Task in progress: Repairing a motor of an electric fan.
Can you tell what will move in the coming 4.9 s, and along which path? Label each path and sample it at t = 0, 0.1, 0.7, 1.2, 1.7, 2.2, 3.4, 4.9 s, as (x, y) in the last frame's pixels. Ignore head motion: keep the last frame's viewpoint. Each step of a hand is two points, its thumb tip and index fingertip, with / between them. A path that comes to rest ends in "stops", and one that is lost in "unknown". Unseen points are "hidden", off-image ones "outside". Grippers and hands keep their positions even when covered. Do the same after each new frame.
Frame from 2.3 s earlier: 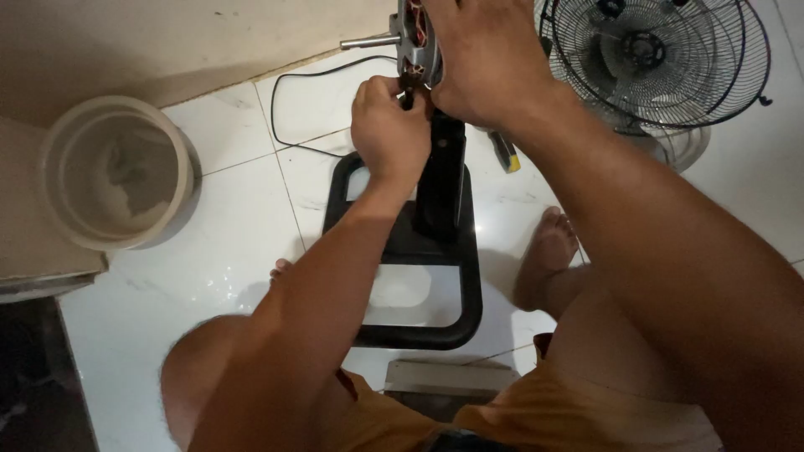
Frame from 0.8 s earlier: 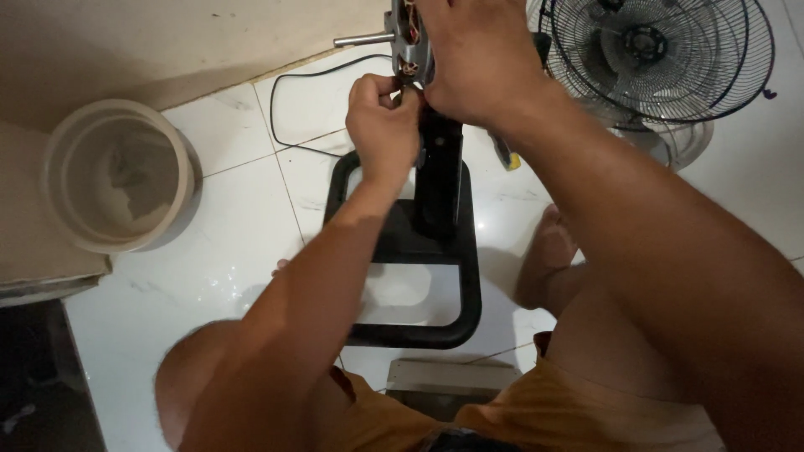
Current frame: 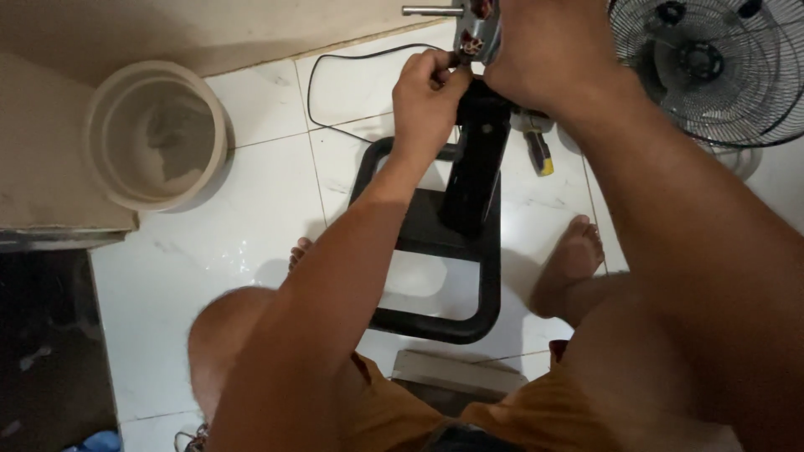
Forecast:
right hand: (491, 61)/(497, 19) (494, 60)/(497, 14) (498, 65)/(497, 18) (489, 62)/(489, 24) (488, 70)/(491, 26) (487, 73)/(489, 13) (493, 58)/(495, 9) (492, 51)/(472, 14)

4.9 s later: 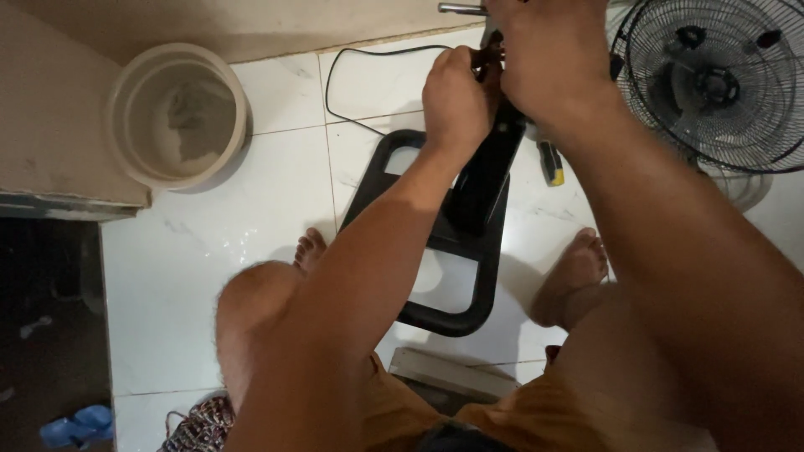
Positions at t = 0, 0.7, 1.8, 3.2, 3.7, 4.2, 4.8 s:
left hand: (491, 70)/(477, 72) (490, 72)/(481, 52) (493, 75)/(486, 50) (493, 69)/(482, 66) (492, 67)/(486, 60) (491, 70)/(479, 67) (487, 75)/(485, 62)
right hand: (518, 50)/(503, 11) (524, 53)/(508, 6) (518, 65)/(508, 20) (517, 63)/(521, 20) (523, 58)/(529, 25) (516, 62)/(522, 21) (515, 71)/(513, 12)

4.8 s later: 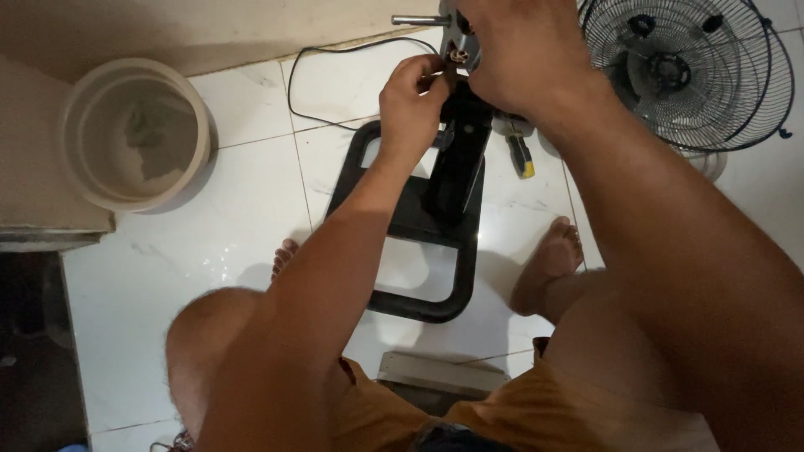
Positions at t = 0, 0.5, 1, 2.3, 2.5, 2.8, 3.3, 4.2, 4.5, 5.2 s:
black fan stand with exposed motor: (454, 173) (450, 173) (454, 167) (448, 182) (464, 179) (486, 199) (479, 200) (480, 194) (478, 202) (476, 191)
left hand: (447, 76)/(444, 63) (449, 74)/(442, 68) (445, 76)/(434, 71) (459, 98)/(458, 78) (490, 109)/(468, 65) (502, 102)/(475, 57) (495, 97)/(473, 59) (452, 81)/(449, 63) (465, 88)/(450, 72) (467, 85)/(456, 71)
right hand: (473, 70)/(465, 13) (469, 65)/(457, 20) (474, 56)/(459, 18) (470, 86)/(456, 16) (485, 71)/(481, 2) (487, 76)/outside (483, 65)/outside (464, 69)/outside (465, 70)/outside (468, 65)/outside

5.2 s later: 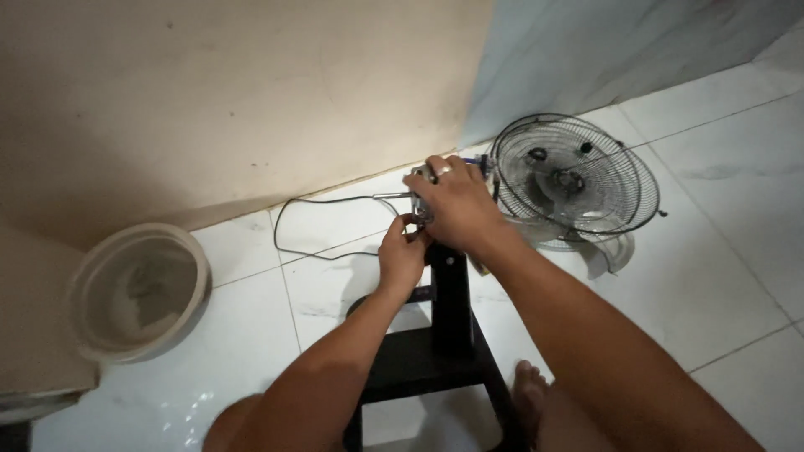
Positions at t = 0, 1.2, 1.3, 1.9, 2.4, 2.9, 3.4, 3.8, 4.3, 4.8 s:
left hand: (430, 232)/(420, 223) (430, 227)/(432, 212) (432, 227)/(431, 214) (430, 224)/(429, 223) (423, 217)/(429, 214) (429, 225)/(428, 221) stops
right hand: (427, 223)/(408, 179) (438, 216)/(419, 179) (444, 216)/(422, 179) (439, 222)/(421, 179) (440, 221)/(418, 176) (441, 224)/(418, 185) (438, 217)/(416, 181) (436, 214)/(416, 180) (438, 216)/(415, 176) (437, 226)/(415, 171)

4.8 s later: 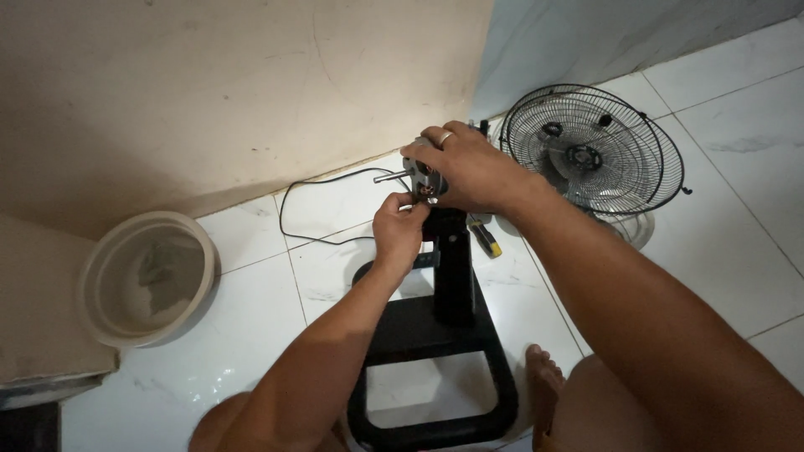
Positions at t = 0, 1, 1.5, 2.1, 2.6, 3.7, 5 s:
black fan stand with exposed motor: (452, 284) (448, 287) (454, 285) (443, 287) (433, 290) (455, 269) (466, 309)
left hand: (426, 206)/(422, 204) (428, 210)/(428, 207) (436, 209)/(430, 211) (427, 210)/(417, 212) (425, 213)/(417, 216) (445, 218)/(435, 219) (444, 222)/(435, 227)
right hand: (430, 207)/(405, 149) (445, 205)/(414, 160) (444, 208)/(415, 162) (451, 221)/(413, 139) (437, 225)/(424, 131) (462, 214)/(429, 142) (454, 224)/(425, 173)

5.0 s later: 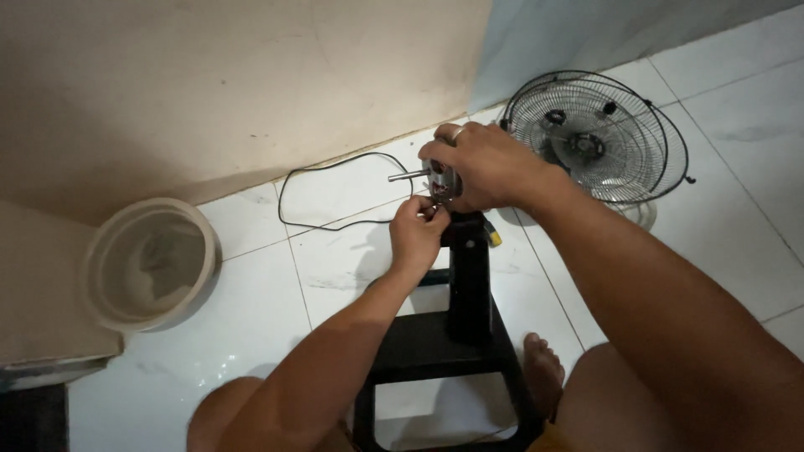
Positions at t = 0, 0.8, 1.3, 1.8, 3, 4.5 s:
left hand: (445, 207)/(436, 213) (440, 201)/(442, 196) (444, 203)/(449, 201) (442, 203)/(448, 202) (443, 208)/(452, 203) (450, 197)/(453, 194)
right hand: (455, 209)/(425, 157) (460, 209)/(433, 148) (463, 208)/(429, 154) (461, 208)/(429, 155) (461, 213)/(425, 160) (443, 216)/(456, 141)

